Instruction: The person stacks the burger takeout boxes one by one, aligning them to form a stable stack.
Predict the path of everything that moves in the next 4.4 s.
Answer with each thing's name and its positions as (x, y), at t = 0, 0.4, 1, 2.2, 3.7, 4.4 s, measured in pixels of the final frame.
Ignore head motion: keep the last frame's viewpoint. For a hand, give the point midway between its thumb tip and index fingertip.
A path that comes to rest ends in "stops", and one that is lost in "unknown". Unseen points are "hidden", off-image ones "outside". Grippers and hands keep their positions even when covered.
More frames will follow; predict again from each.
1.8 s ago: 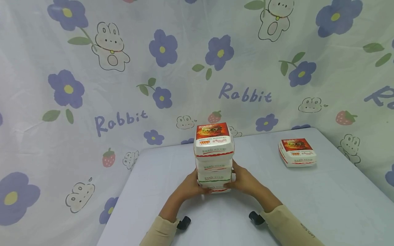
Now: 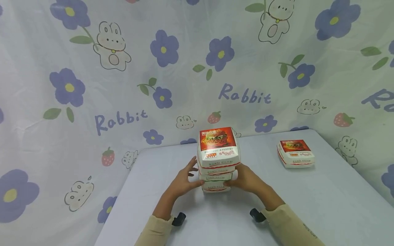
white burger box with red printed lid: (218, 171) (214, 154) stops
left hand: (195, 169) (197, 169) (199, 169) (195, 156) (177, 170) (205, 231)
right hand: (217, 176) (222, 163) (216, 164) (217, 156) (238, 163) (245, 225)

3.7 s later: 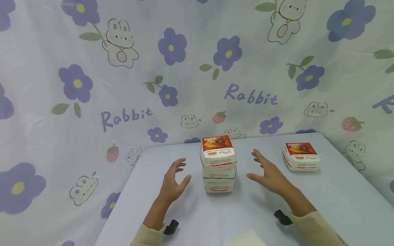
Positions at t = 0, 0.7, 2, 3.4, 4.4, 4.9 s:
white burger box with red printed lid: (244, 240) (244, 240) (237, 216) (228, 157) (214, 133) (214, 133)
left hand: (181, 168) (208, 231) (214, 201) (197, 153) (192, 136) (194, 138)
right hand: (243, 164) (249, 227) (237, 198) (241, 162) (224, 134) (222, 137)

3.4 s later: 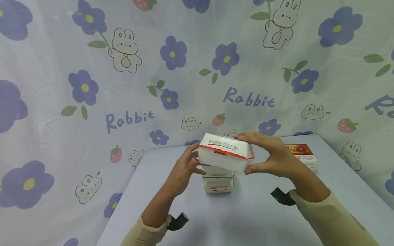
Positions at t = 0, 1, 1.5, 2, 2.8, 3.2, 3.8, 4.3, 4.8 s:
white burger box with red printed lid: (224, 153) (212, 133) (212, 133) (213, 134) (214, 134) (216, 135) stops
left hand: (196, 151) (192, 135) (193, 137) (194, 137) (195, 138) (195, 139) (195, 140) (193, 145) (193, 142)
right hand: (236, 158) (221, 133) (220, 137) (220, 139) (221, 139) (223, 140) (225, 140) (240, 142) (282, 146)

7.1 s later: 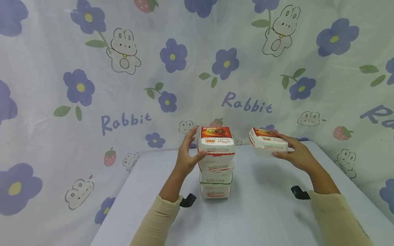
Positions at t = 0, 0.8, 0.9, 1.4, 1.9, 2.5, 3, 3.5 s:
white burger box with red printed lid: (268, 141) (252, 118) (249, 116) (223, 118) (218, 119) (214, 121) stops
left hand: (194, 139) (197, 136) (197, 135) (194, 131) (195, 128) (191, 129) stops
right hand: (271, 144) (254, 121) (250, 119) (225, 119) (219, 120) (218, 124) stops

